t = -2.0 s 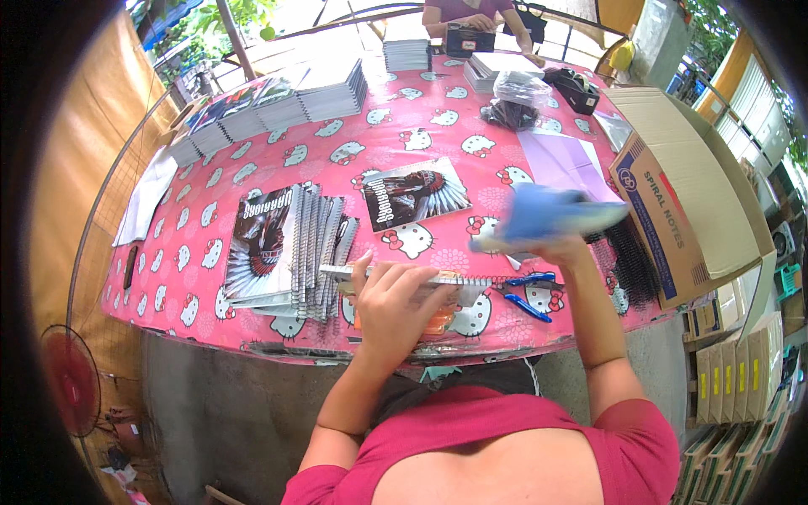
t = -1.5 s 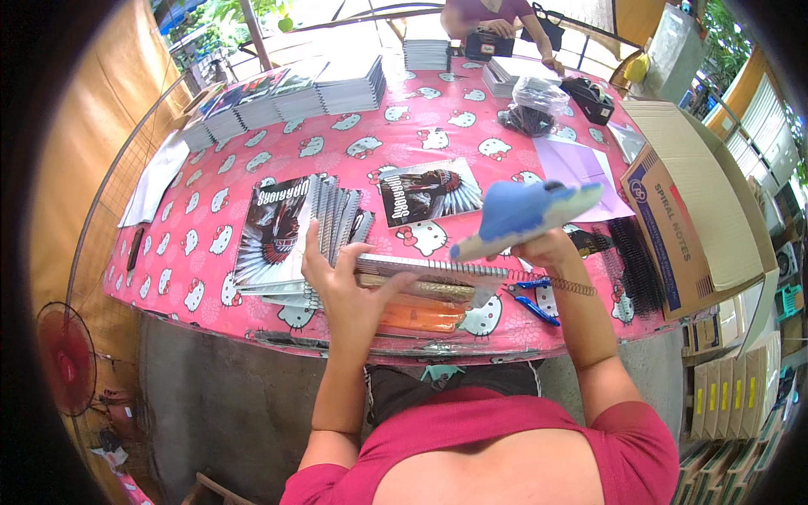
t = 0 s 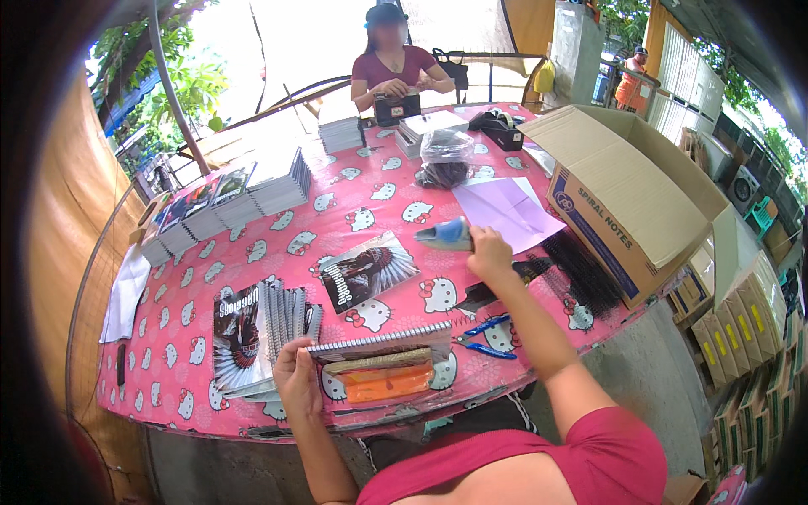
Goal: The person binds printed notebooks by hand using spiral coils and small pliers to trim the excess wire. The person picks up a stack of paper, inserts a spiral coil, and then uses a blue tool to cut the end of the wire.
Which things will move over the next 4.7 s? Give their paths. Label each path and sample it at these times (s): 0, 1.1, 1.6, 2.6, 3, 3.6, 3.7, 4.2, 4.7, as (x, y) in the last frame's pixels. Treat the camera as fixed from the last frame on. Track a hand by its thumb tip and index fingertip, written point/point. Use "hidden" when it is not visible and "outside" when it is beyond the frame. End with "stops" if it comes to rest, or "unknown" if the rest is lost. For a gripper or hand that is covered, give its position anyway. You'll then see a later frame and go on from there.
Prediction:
blue slide sandal: (447, 235) (461, 258) stops
blue-handled cutting pliers: (482, 336) (430, 387) (485, 315) hidden hidden (493, 329) stops
Warriors spiral notebook: (379, 347) (345, 351) (258, 321) (245, 341) stops
Warriors spiral notebook: (367, 270) (367, 270) (367, 270) (367, 268) (386, 282) (373, 349) (376, 350) (384, 344) (372, 344)
black spiral coil: (391, 335) (386, 334) (205, 326) hidden hidden hidden hidden hidden hidden
left hand: (302, 347)/(303, 342) (390, 388)/(386, 376) (204, 386)/(209, 399) (398, 359)/(373, 334) (358, 342)/(315, 319) (340, 365)/(287, 343) (366, 372)/(320, 347) (398, 350)/(348, 316) (428, 347)/(424, 322)
right hand: (476, 250)/(473, 237) (437, 403)/(422, 373) (485, 334)/(486, 315) (394, 263)/(413, 234) (445, 285)/(456, 271) (442, 372)/(434, 335) (436, 371)/(434, 331) (540, 268)/(548, 261) (546, 255)/(547, 253)

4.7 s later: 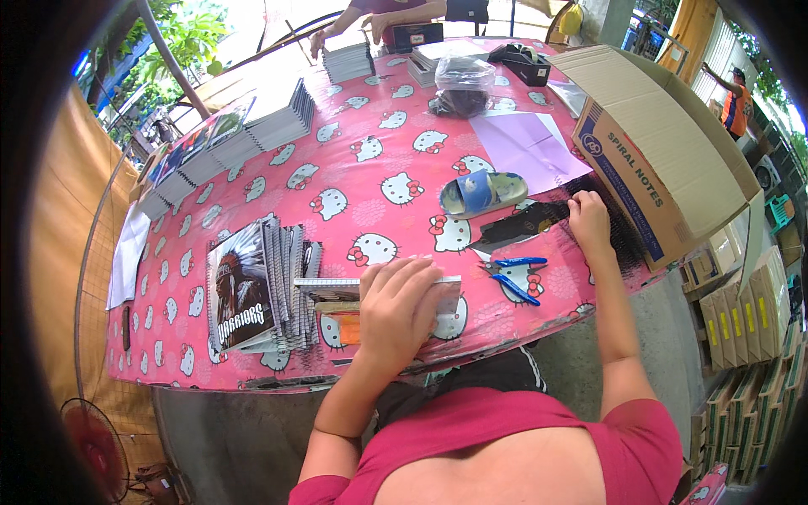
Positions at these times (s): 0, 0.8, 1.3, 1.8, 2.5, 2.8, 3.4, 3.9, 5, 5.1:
blue slide sandal: (484, 193) (484, 193) (484, 193) (470, 183) (429, 240) (433, 216) (369, 239) (476, 169) (476, 186) (476, 186)
Warriors spiral notebook: (376, 290) (377, 294) (376, 296) (375, 300) (385, 294) (388, 293) (390, 288) (396, 280) (414, 280) (379, 282)
black spiral coil: (583, 225) (488, 288) (475, 290) (492, 289) (462, 279) (434, 283) (399, 284) (389, 277) (392, 282) (338, 286)
left hand: (441, 295)/(438, 266) (437, 295)/(430, 281) (431, 301)/(422, 288) (432, 304)/(412, 293) (394, 299)/(365, 285) (365, 295)/(329, 282) (312, 284)/(309, 268) (315, 277)/(311, 259) (351, 284)/(331, 279) (333, 281)/(302, 278)
right hand: (573, 201)/(574, 199) (478, 287)/(471, 274) (447, 294)/(453, 279) (489, 204)/(496, 184) (458, 252)/(442, 228) (436, 253)/(421, 227) (400, 246)/(387, 227) (496, 180)/(502, 161) (521, 278)/(528, 253) (517, 283)/(526, 253)

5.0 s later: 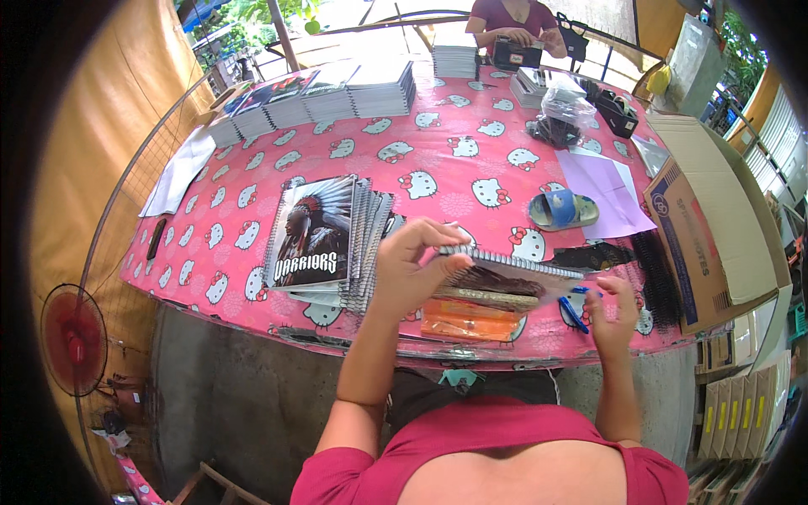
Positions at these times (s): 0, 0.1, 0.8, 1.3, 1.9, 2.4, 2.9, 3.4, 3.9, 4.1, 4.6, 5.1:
blue-handled cutting pliers: (574, 306) (573, 295) (544, 336) (543, 329) (599, 300) stops
Warriors spiral notebook: (505, 271) (486, 261) (457, 273) (456, 262) (307, 237) (324, 238) (350, 234) (347, 242) (464, 293) (493, 331) (483, 334) (506, 337)
stack of Warriors spiral notebooks: (331, 242) (331, 242) (331, 242) (331, 242) (331, 242) (331, 242) (351, 240) (363, 242) (533, 253) (548, 305) (538, 308) (555, 315)
orange and cardboard binding stand: (472, 313) (472, 313) (472, 313) (472, 313) (474, 292) (487, 166) (495, 165) stops
black spiral coil: (511, 260) (491, 242) (522, 274) (512, 258) (328, 235) hidden hidden hidden hidden hidden hidden hidden
left hand: (454, 256)/(437, 246) (455, 244)/(429, 231) (502, 325)/(503, 314) (471, 298)/(473, 290) (289, 118)/(284, 108) (273, 184)/(256, 178) (304, 203)/(329, 218) (309, 238)/(303, 217) (401, 306)/(432, 268) (467, 302)/(494, 292) (468, 310)/(502, 302) (478, 306)/(519, 299)
right hand: (584, 300)/(596, 280) (575, 306)/(590, 281) (542, 359)/(552, 319) (554, 332)/(538, 325) (502, 294)/(514, 257) (505, 175)/(533, 148) (396, 200)/(370, 227) (407, 226)/(390, 233) (527, 363)/(632, 287) (506, 393)/(615, 351) (493, 384)/(563, 341) (495, 384)/(567, 352)

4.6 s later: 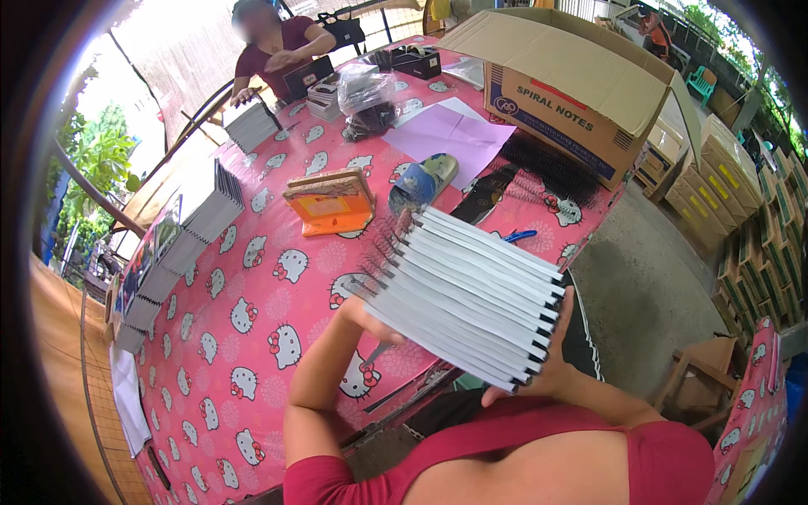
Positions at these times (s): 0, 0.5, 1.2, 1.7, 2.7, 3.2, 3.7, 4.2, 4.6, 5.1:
blue-handled cutting pliers: (516, 236) (516, 236) (516, 236) (516, 236) (516, 236) (516, 236) (516, 236) (516, 236) (516, 236) (497, 256)
Warriors spiral notebook: (438, 351) (460, 334) (433, 333) (433, 341) (433, 355) (393, 290) (289, 324) (297, 323) (296, 333) (296, 333)
stack of Warriors spiral notebooks: (462, 295) (484, 285) (461, 284) (471, 259) (461, 302) (403, 287) (300, 328) (308, 327) (307, 337) (307, 337)
left hand: (410, 342)/(430, 312) (415, 331)/(443, 295) (436, 339)/(451, 229) (560, 317)/(568, 241) (408, 347)/(421, 282) (334, 257)/(354, 233) (257, 292)/(281, 300) (237, 319)/(270, 302) (224, 347)/(246, 325) outside/(592, 498)
right hand: (481, 388)/(507, 308) (486, 379)/(523, 303) (467, 375)/(541, 292) (464, 373)/(528, 290) (476, 389)/(466, 360) (443, 291)/(467, 209) (306, 293)/(328, 286) (351, 284)/(351, 277) (360, 331)/(362, 271) (503, 268)/(500, 229)

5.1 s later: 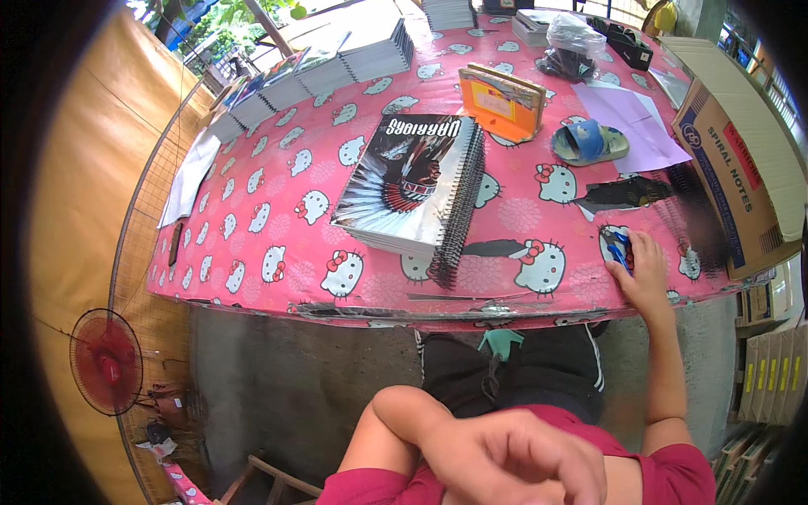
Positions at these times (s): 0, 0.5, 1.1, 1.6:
blue-handled cutting pliers: (619, 247) (558, 263) (484, 267) (480, 260)
left hand: outside outside (442, 258)/(426, 256) (440, 256)/(429, 257)
right hand: (611, 265)/(631, 230) (558, 270)/(561, 234) (475, 259)/(480, 222) (476, 261)/(509, 231)

